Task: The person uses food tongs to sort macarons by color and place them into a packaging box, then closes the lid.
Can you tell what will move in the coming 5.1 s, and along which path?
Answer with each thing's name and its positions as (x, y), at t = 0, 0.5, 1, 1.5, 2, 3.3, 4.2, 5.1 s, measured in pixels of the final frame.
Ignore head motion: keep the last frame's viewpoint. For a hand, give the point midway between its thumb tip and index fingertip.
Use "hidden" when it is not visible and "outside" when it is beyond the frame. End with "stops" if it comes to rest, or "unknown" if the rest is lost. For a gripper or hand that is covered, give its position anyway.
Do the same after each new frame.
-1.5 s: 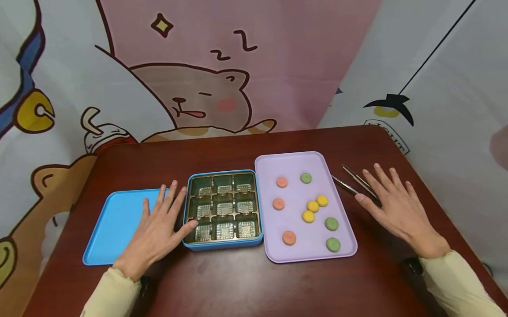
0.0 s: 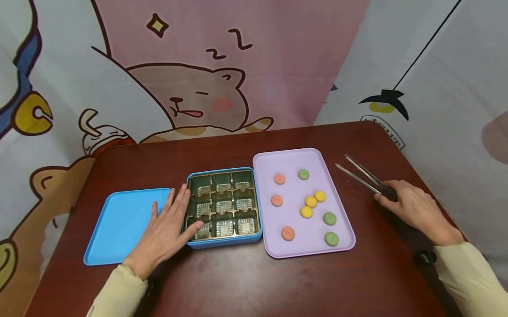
metal food tongs: (370, 180) (365, 175) (347, 180) (336, 183) (334, 183) (328, 181) (274, 199) (232, 217)
green macaron: (303, 174) (303, 174) (303, 174) (303, 174) (303, 174) (295, 171) (237, 194) (201, 223)
right hand: (388, 192) (384, 187) (365, 190) (356, 193) (353, 194) (344, 191) (293, 203) (258, 217)

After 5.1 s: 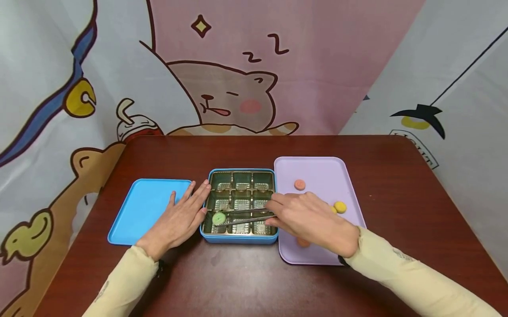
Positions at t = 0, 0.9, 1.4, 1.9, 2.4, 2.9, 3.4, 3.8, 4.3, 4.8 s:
metal food tongs: (250, 216) (237, 217) (247, 213) (302, 195) (345, 193) (376, 205) (394, 222) (401, 233) (399, 236) (397, 236)
right hand: (276, 220) (262, 217) (276, 217) (324, 206) (367, 209) (398, 221) (416, 233) (420, 241) stops

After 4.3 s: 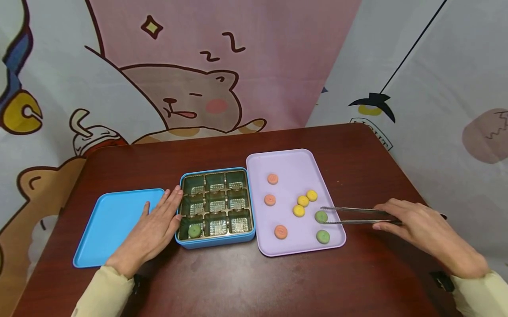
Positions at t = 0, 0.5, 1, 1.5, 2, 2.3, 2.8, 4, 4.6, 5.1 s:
metal food tongs: (364, 216) (362, 216) (362, 216) (360, 216) (361, 218) (360, 221) (360, 221) (357, 212) (346, 204) (331, 198)
green macaron: (321, 217) (321, 217) (321, 217) (321, 217) (321, 217) (321, 217) (321, 216) (318, 205) (308, 196) (293, 191)
right hand: (381, 221) (380, 221) (379, 221) (377, 222) (381, 227) (381, 229) (380, 230) (376, 222) (366, 214) (350, 207)

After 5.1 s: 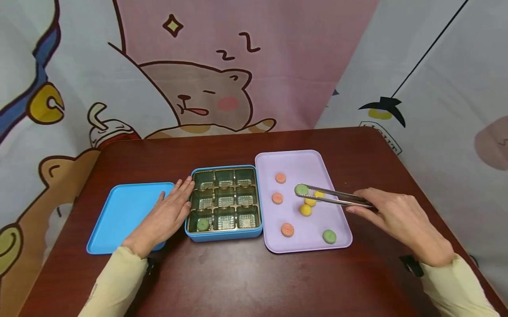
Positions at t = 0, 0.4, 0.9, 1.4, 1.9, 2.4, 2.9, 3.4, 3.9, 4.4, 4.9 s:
metal food tongs: (339, 198) (325, 194) (306, 188) (286, 186) (265, 186) (248, 187) (237, 189) (235, 190) (228, 190) stops
green macaron: (302, 190) (289, 187) (269, 185) (249, 185) (227, 188) (213, 191) (207, 194) (207, 197) (203, 198) (202, 200) (206, 204)
right hand: (359, 208) (346, 203) (326, 197) (306, 193) (284, 192) (271, 192) (262, 192) (259, 193) (250, 192) (245, 191) (250, 191)

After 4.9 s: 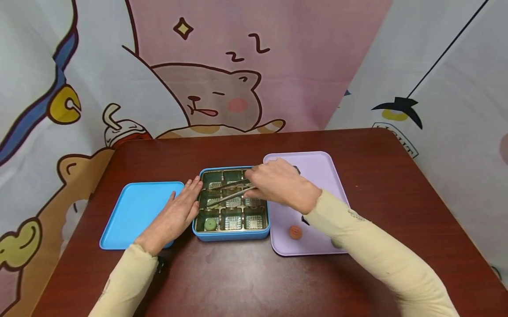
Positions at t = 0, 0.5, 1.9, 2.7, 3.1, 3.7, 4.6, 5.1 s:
metal food tongs: (233, 191) (258, 190) (347, 205) (371, 225) (377, 234) (378, 238) (377, 234) (377, 231)
green macaron: (337, 243) (337, 243) (337, 243) (337, 243) (337, 243) (337, 243) (339, 233) (339, 228)
right hand: (257, 192) (279, 192) (368, 217) (387, 233) (392, 241) (394, 243) (395, 239) (396, 238)

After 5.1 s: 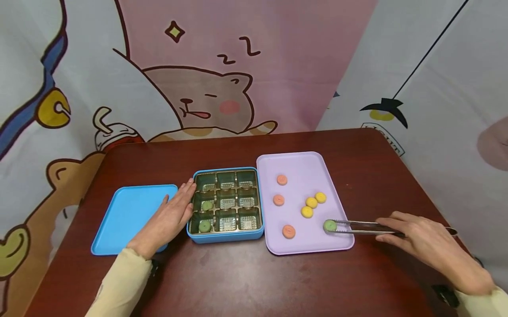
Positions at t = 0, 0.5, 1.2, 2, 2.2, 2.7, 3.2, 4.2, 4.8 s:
metal food tongs: (367, 227) (361, 216) (344, 203) (316, 187) (301, 181) (262, 173) (240, 171) (227, 173) (225, 174)
green macaron: (330, 225) (324, 214) (308, 199) (280, 186) (266, 181) (229, 175) (211, 176) (204, 180) (205, 183)
right hand: (384, 233) (377, 224) (360, 210) (329, 193) (315, 185) (277, 175) (254, 172) (243, 176) (242, 176)

